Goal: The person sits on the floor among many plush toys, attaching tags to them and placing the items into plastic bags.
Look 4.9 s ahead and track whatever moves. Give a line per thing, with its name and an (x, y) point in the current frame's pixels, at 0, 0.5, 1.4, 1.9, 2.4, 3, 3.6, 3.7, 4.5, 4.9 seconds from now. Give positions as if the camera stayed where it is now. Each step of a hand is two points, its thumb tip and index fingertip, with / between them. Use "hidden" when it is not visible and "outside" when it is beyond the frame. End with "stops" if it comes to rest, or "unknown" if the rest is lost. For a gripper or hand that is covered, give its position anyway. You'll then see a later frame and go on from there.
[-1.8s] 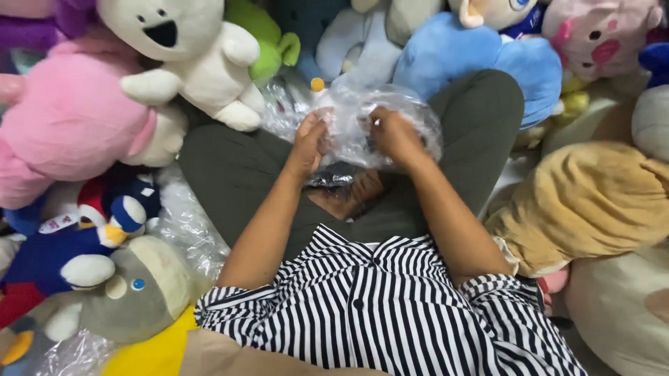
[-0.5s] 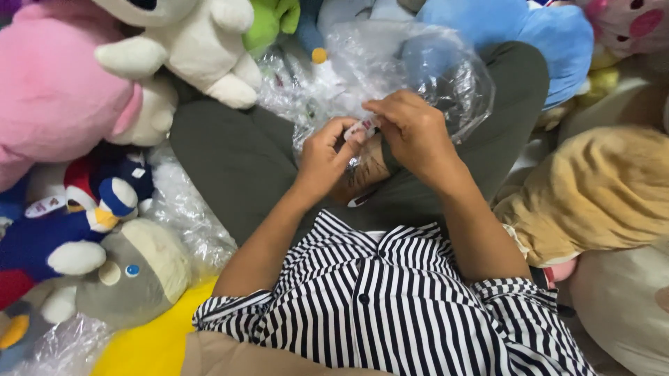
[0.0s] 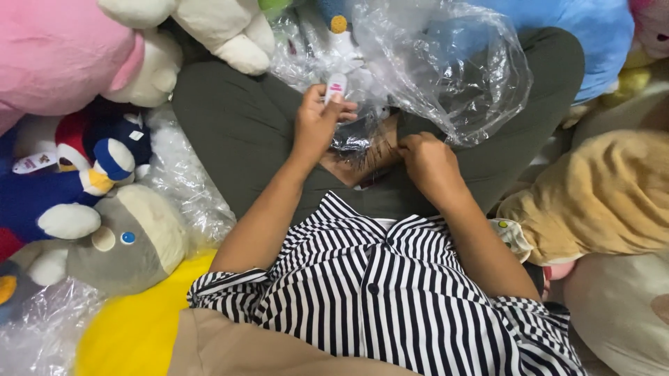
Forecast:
small white hang tag: (336, 89) (375, 125) (370, 125) (367, 117) (380, 132) (386, 140) (383, 149) (382, 150) (368, 147) hidden
left hand: (336, 94)/(334, 89) (373, 130)/(372, 126) (372, 130)/(370, 129) (367, 122)/(367, 117) (381, 137)/(381, 121) (381, 143)/(388, 134) (384, 143)/(382, 142) (384, 143)/(380, 141) (368, 136)/(366, 133) (335, 116)/(333, 113)
right hand: (403, 152)/(406, 149) (389, 152)/(397, 149) (417, 124)/(415, 122) (410, 144)/(408, 129) (392, 132)/(395, 125) (394, 137)/(404, 123) (388, 144)/(385, 139) (386, 145)/(384, 139) (376, 142)/(374, 134) (353, 128)/(350, 124)

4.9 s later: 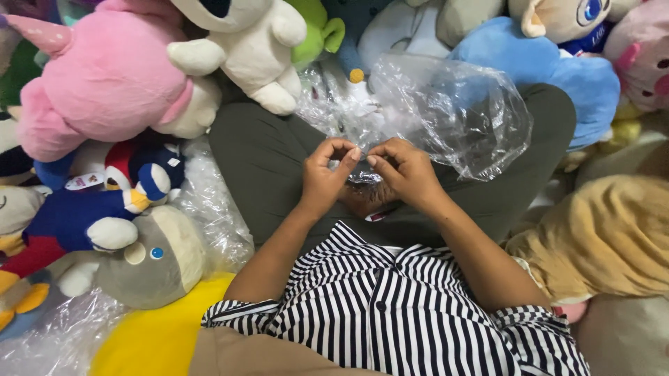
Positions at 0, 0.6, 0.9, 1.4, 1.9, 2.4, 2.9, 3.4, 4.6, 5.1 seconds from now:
white rabbit plush: (244, 44) (246, 31) (244, 20) (367, 119) (335, 134) (345, 137) (369, 147) (377, 146) (447, 165) (447, 167)
small white hang tag: hidden hidden hidden hidden hidden hidden (390, 207) (446, 190) hidden hidden
left hand: (356, 149)/(354, 147) outside/(167, 3) (237, 3)/outside (361, 100)/(322, 78) (323, 118)/(281, 107) (360, 207)/(339, 176) (377, 193)/(362, 167) (356, 130)/(356, 149) (465, 163)/(477, 162) (467, 156)/(474, 141)
right hand: (371, 160)/(369, 157) (378, 158)/(376, 163) (387, 155)/(382, 158) (437, 155)/(431, 152) (397, 176)/(393, 173) (372, 186)/(367, 187) (380, 178)/(375, 179) (443, 162)/(438, 159) (474, 175)/(470, 176) (483, 174)/(505, 150)

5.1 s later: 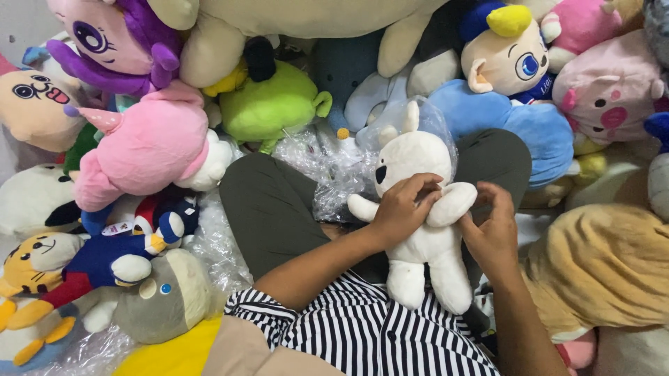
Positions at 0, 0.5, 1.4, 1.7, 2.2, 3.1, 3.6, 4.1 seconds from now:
left hand: (440, 194)/(443, 180) (442, 188)/(440, 177) (431, 196)/(434, 181) (446, 193)/(444, 187) (449, 197)/(453, 196) (449, 203)/(458, 196) (449, 202)/(455, 199) (451, 203)/(450, 203)
right hand: (458, 209)/(475, 187) (448, 218)/(447, 193) (451, 220)/(442, 203) (453, 219)/(450, 202) (461, 226)/(457, 196) (467, 202)/(471, 192) (462, 208)/(461, 198) (461, 210)/(461, 201)

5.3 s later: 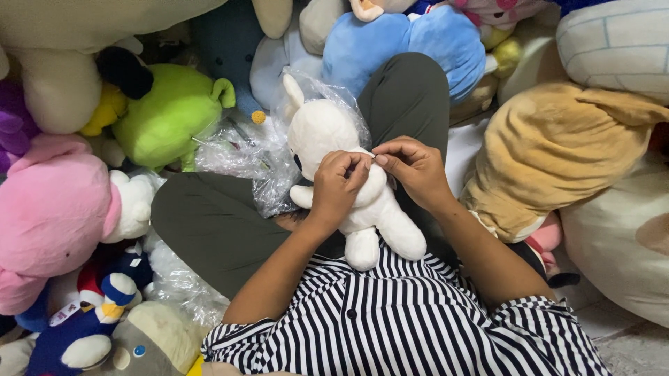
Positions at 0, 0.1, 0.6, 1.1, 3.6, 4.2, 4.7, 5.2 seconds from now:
left hand: (367, 157)/(367, 164) (366, 156)/(367, 164) (367, 158)/(367, 166) (364, 157)/(365, 161) (88, 186)/(27, 207) (284, 150)/(275, 128) (291, 158)/(285, 143) (296, 153)/(281, 134)
right hand: (378, 154)/(376, 150) (377, 155)/(376, 147) (377, 154)/(376, 155) (372, 153)/(371, 152) (414, 153)/(410, 150) outside outside outside

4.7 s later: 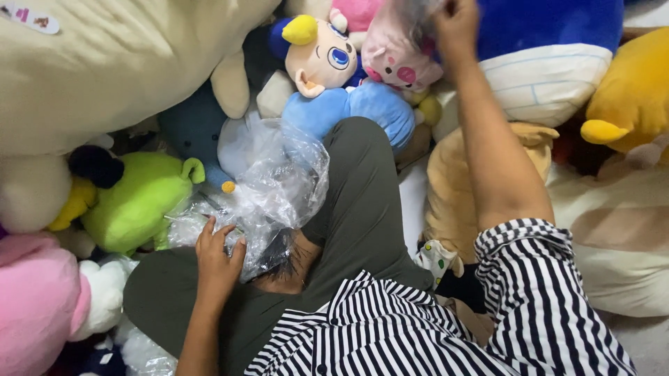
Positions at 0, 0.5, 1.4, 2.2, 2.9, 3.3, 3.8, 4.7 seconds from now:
gray spotted seal plush: (420, 19) (310, 62) (230, 249) (267, 257) (240, 254) (249, 267) (231, 249) (250, 247)
left hand: (241, 242)/(234, 227) (242, 239)/(226, 222) (233, 303)/(218, 303) (231, 289)/(215, 288) (177, 274)/(201, 263) (198, 268)/(229, 259) (218, 286)/(237, 273) (218, 311)/(254, 306)
right hand: (433, 9)/(437, 8) (379, 60)/(378, 14) (287, 257)/(277, 229) (311, 232)/(308, 239) (331, 173)/(306, 192) (274, 252)/(261, 201) (261, 211)/(266, 203) (268, 204)/(269, 207)

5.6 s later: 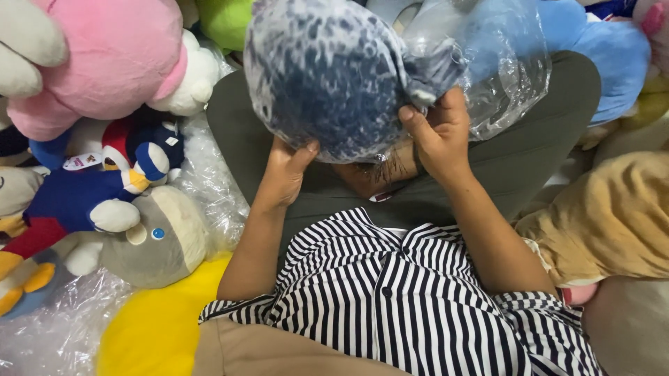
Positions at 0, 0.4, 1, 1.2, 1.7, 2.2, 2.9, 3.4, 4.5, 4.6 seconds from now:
gray spotted seal plush: (329, 81) (321, 94) (317, 97) (313, 98) (306, 132) (294, 144) (356, 201) (406, 129) (328, 167) (327, 174)
left hand: (319, 144)/(297, 109) (309, 150)/(302, 116) (299, 141)/(293, 139) (296, 139)/(291, 137) (285, 138)/(286, 114) (234, 122)/(249, 61) (336, 165)/(341, 140) (348, 163)/(323, 109) (241, 129)/(267, 142) (248, 140)/(251, 167)
right hand: (404, 107)/(419, 91) (433, 106)/(439, 94) (438, 108)/(420, 107) (428, 115)/(408, 102) (427, 136)/(403, 134) (407, 148)/(395, 137) (382, 126)/(383, 120) (502, 72)/(499, 79) (388, 159)/(383, 147) (385, 159)/(380, 152)

